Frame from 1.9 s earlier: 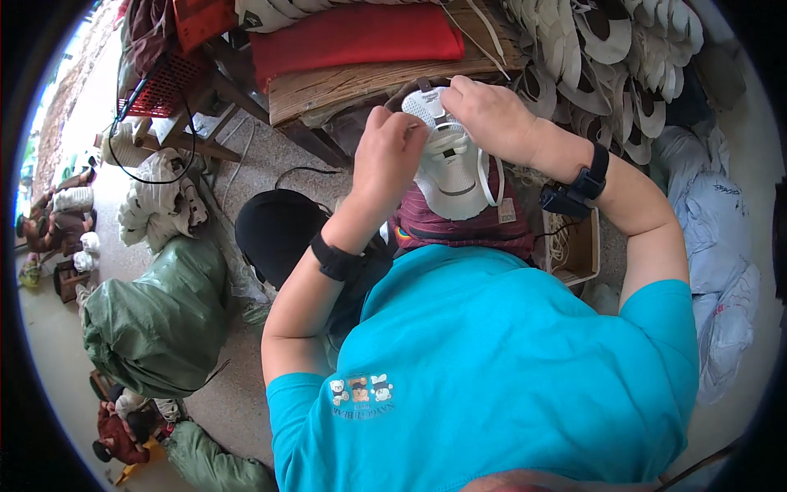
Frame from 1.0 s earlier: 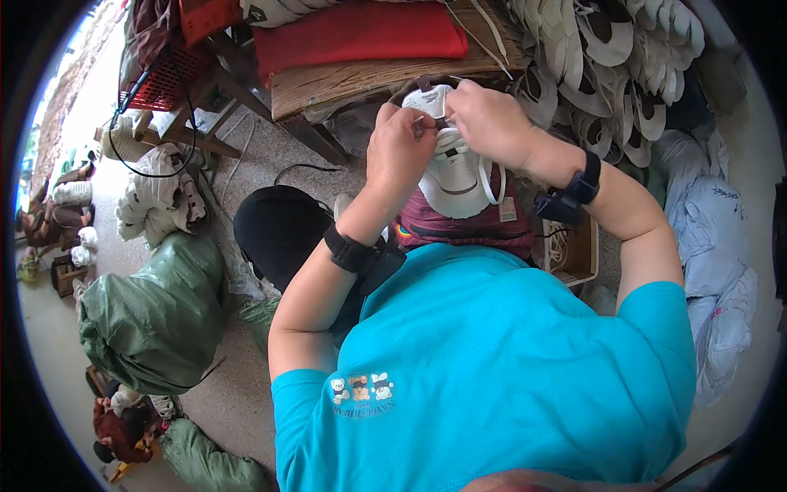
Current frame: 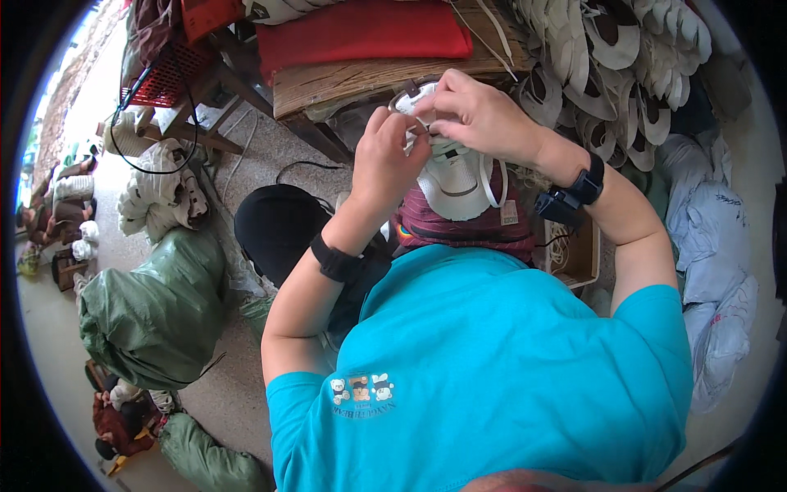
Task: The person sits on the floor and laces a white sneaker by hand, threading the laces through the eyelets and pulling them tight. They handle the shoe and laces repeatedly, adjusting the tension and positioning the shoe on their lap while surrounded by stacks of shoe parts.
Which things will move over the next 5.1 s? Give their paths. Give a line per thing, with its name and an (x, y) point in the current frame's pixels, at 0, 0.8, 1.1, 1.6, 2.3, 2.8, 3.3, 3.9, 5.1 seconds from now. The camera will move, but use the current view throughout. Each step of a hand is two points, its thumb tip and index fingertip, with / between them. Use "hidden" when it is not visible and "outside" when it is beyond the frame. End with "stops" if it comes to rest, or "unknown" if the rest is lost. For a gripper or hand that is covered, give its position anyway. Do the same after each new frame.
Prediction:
white shoelace: (445, 141) (445, 133) (451, 132) (463, 135) (461, 147) (455, 145) (453, 135) (442, 138) (444, 140)
left hand: (422, 136)/(418, 128) (406, 135)/(418, 120) (422, 140)/(421, 132) (437, 130)/(435, 126) (442, 133)/(441, 122) (439, 123)/(428, 114) (411, 134)/(405, 126) (396, 157)/(394, 148) (401, 136)/(406, 126)
right hand: (440, 124)/(424, 107) (363, 43)/(354, 35) (372, 46)/(365, 45) (394, 47)/(382, 46) (458, 110)/(459, 108) (461, 115)/(471, 113) (532, 91)/(533, 87) (478, 130)/(482, 111) (471, 126)/(459, 124)

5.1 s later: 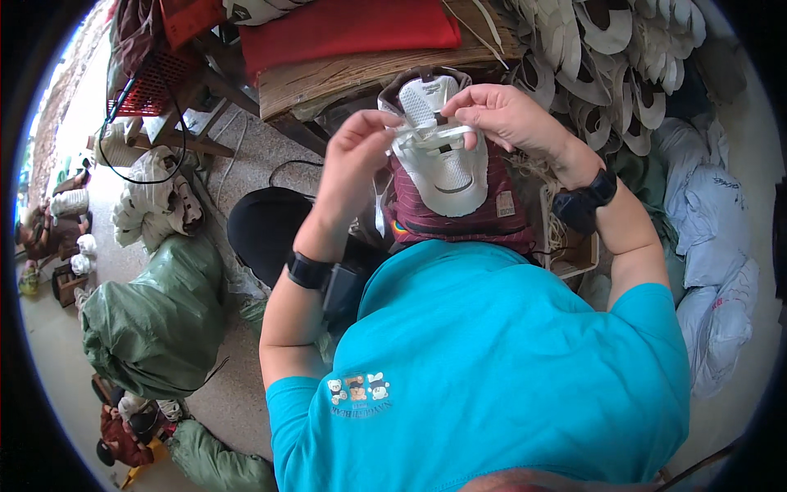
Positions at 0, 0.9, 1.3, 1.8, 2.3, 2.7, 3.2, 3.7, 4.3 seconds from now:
left hand: (391, 130)/(397, 120) (395, 144)/(394, 135) (421, 140)/(410, 140) (416, 136)/(403, 137) (422, 160)/(419, 157) (397, 143)/(398, 136) (344, 140)/(342, 141) (225, 154)/(228, 147) (354, 118)/(362, 112)
right hand: (463, 117)/(451, 115) (455, 107)/(455, 105) (547, 58)/(542, 53) (471, 111)/(465, 97) (466, 119)/(463, 102) (463, 99)/(477, 114) (499, 109)/(499, 115) (606, 60)/(598, 51) (476, 99)/(472, 102)

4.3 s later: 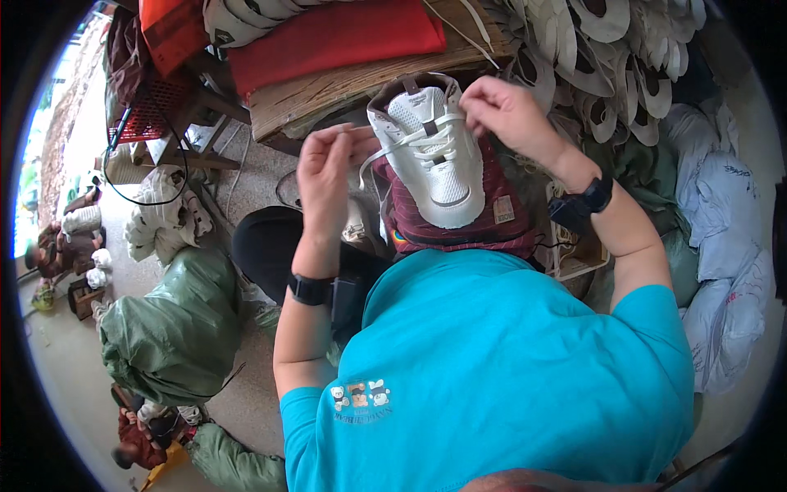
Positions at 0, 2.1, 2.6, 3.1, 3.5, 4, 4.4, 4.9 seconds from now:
white shoelace: (430, 140) (426, 138) (442, 125) (429, 130) stops
left hand: (343, 134)/(351, 126) (398, 57)/(399, 60) (416, 88)/(427, 87) (332, 126)/(344, 129) (375, 135)/(374, 137) (376, 144)/(372, 146) (382, 137)/(388, 163) (382, 135)/(391, 154)
right hand: (467, 103)/(463, 106) (423, 99)/(422, 104) (406, 60)/(400, 66) (489, 58)/(481, 50) (469, 104)/(463, 97) (461, 102)/(447, 89) (459, 100)/(447, 92) (444, 107)/(445, 100)

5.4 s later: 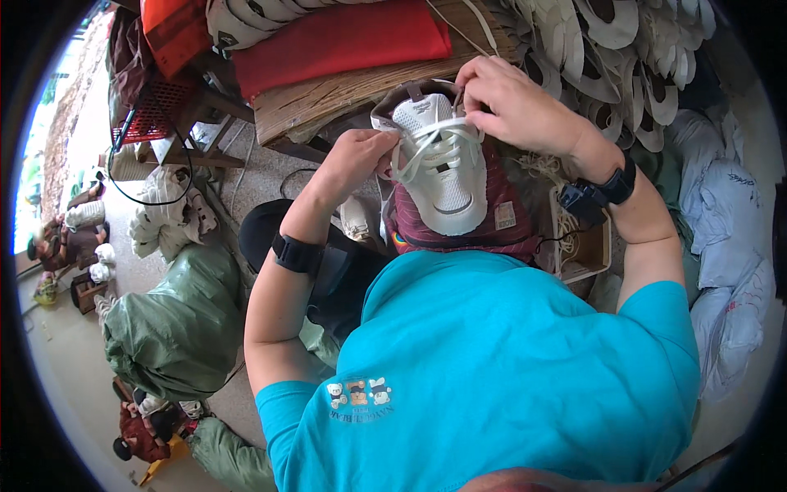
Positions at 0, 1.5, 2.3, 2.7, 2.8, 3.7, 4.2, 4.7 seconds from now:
white sneaker upper: (439, 159) (439, 158) (438, 154) (435, 156) (434, 156) (460, 225) stops
white sneaker upper: hidden hidden hidden hidden hidden (406, 131) (439, 140) (441, 147)
left hand: (398, 137)/(395, 160) (396, 165)/(387, 163) (405, 193)/(401, 177) (397, 213)/(388, 204) (394, 219)/(391, 213) (488, 159)/(504, 146) (403, 91)/(365, 61) (415, 97)/(393, 82)
right hand: (475, 111)/(477, 106) (420, 78)/(436, 79) (525, 99)/(523, 95) (473, 112)/(469, 107) (470, 112)/(467, 106) (498, 62)/(489, 56) (430, 61)/(426, 34) (442, 67)/(423, 70)

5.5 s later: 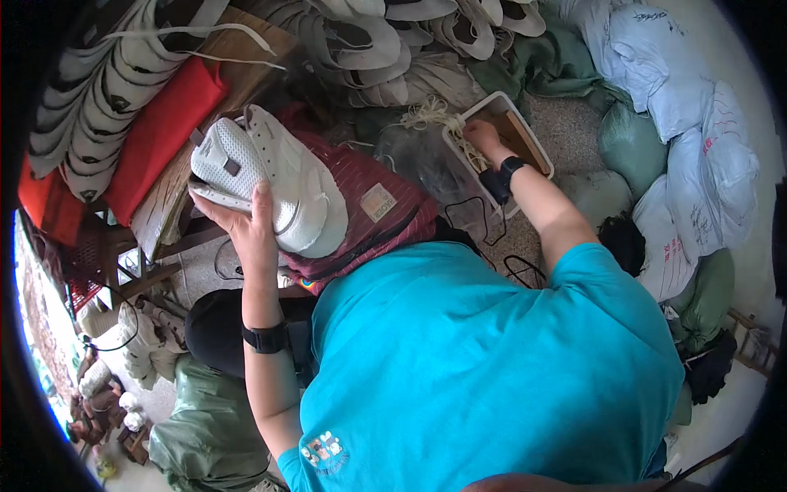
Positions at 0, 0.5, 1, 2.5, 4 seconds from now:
white shoelace: hidden (467, 130) (358, 150) (277, 213) (278, 174)
left hand: (259, 184)/(192, 189) (239, 210)/(190, 190) (217, 235)/(184, 213) (291, 226)/(305, 232) (279, 203)/(257, 189)
right hand: (461, 129)/(464, 128) (464, 123)/(470, 121) (391, 154)/(393, 152) (275, 202)/(254, 202) (278, 174)/(280, 165)

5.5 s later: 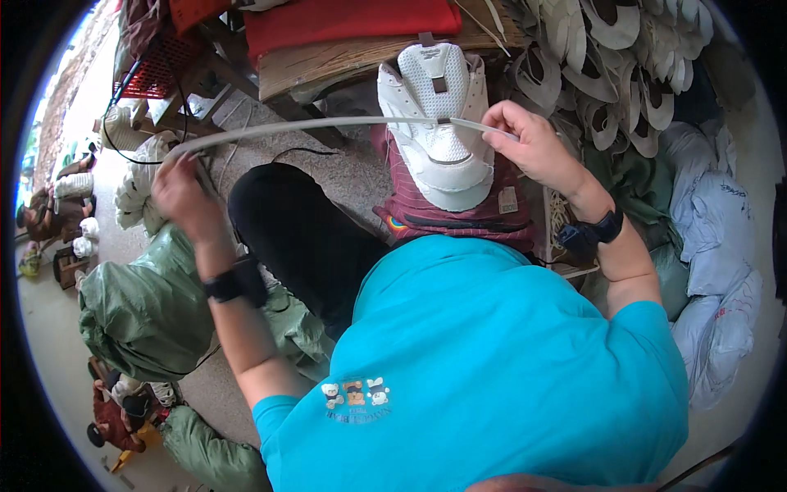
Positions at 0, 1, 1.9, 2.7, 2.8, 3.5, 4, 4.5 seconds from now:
white shoelace: (393, 121) (480, 135) (445, 124) (442, 123) (443, 122) (431, 125) (444, 120) (441, 118)
left hand: (183, 167)/(183, 161) (415, 126)/(420, 139) (409, 131)/(416, 106) (420, 116)/(410, 116) (422, 111)/(410, 110) (418, 128)/(415, 116) (435, 86)/(426, 92) (427, 94)/(422, 92)
right hand: (488, 137)/(488, 132) (590, 205)/(587, 201) (479, 110)/(470, 120) (465, 123)/(472, 136) (465, 119)/(473, 126) (471, 121)/(463, 94) (469, 124)/(468, 101) (456, 99)/(461, 102)

